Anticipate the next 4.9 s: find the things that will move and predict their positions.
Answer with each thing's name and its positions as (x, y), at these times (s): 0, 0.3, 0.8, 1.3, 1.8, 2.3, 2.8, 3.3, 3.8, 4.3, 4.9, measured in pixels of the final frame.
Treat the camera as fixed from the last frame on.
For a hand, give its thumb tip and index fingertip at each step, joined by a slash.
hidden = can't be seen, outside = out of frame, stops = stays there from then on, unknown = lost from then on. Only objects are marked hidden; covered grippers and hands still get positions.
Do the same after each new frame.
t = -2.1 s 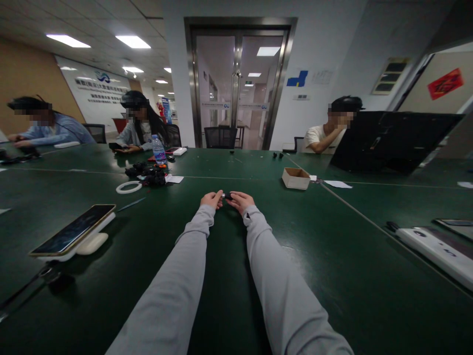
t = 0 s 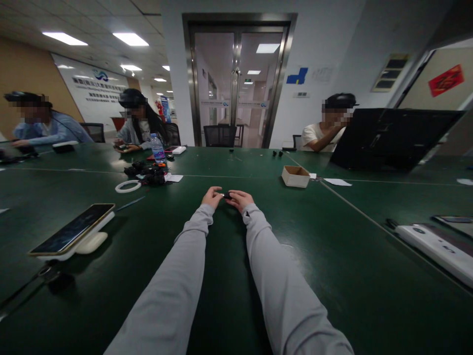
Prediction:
left hand: (222, 194)/(221, 190) (221, 196)/(222, 189) (223, 193)/(223, 192) (222, 193)/(224, 191) (225, 194)/(224, 192) (222, 192)/(226, 191) (223, 193)/(226, 192) (223, 196)/(224, 189) (223, 195)/(224, 191) (224, 191)/(222, 194) (226, 202)/(225, 198)

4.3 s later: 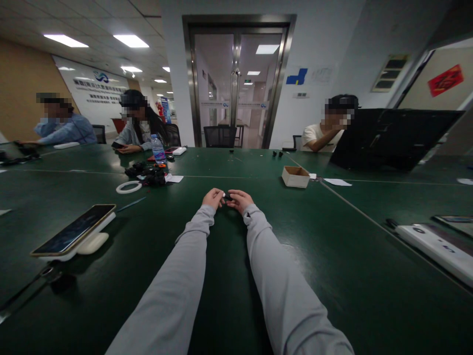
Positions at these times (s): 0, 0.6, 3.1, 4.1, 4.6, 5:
black binder clip: (227, 197) (225, 197) (379, 257) stops
black binder clip: (57, 279) (57, 279) (78, 260) (209, 196) (216, 198) (217, 200)
left hand: (225, 191)/(223, 194) (227, 202)/(225, 198) (92, 259)/(100, 251) (213, 200)/(214, 197) (221, 200)/(221, 200) (221, 203)/(222, 201)
right hand: (229, 196)/(229, 192) (225, 202)/(225, 196) (381, 256)/(377, 246) (383, 256)/(378, 243) (381, 255)/(378, 246) (376, 253)/(375, 245)

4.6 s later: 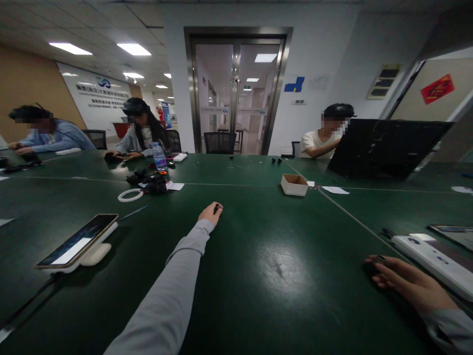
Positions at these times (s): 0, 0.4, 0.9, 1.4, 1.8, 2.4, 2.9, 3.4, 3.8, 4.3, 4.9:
black binder clip: (217, 208) (217, 210) (217, 208) (227, 203) (227, 208) stops
left hand: (221, 210)/(222, 209) (221, 212)/(222, 211) (221, 212)/(220, 208) (225, 201)/(224, 199) (223, 202)/(223, 202) (224, 203)/(222, 202) (225, 205)/(223, 204) (225, 204)/(221, 209) (223, 203)/(220, 211) stops
right hand: (377, 267)/(374, 258) (372, 265)/(371, 257) (375, 271)/(372, 251) (244, 208)/(244, 207) (231, 205)/(231, 204) (232, 209)/(233, 204) (231, 208)/(233, 205) (231, 209)/(233, 205) stops

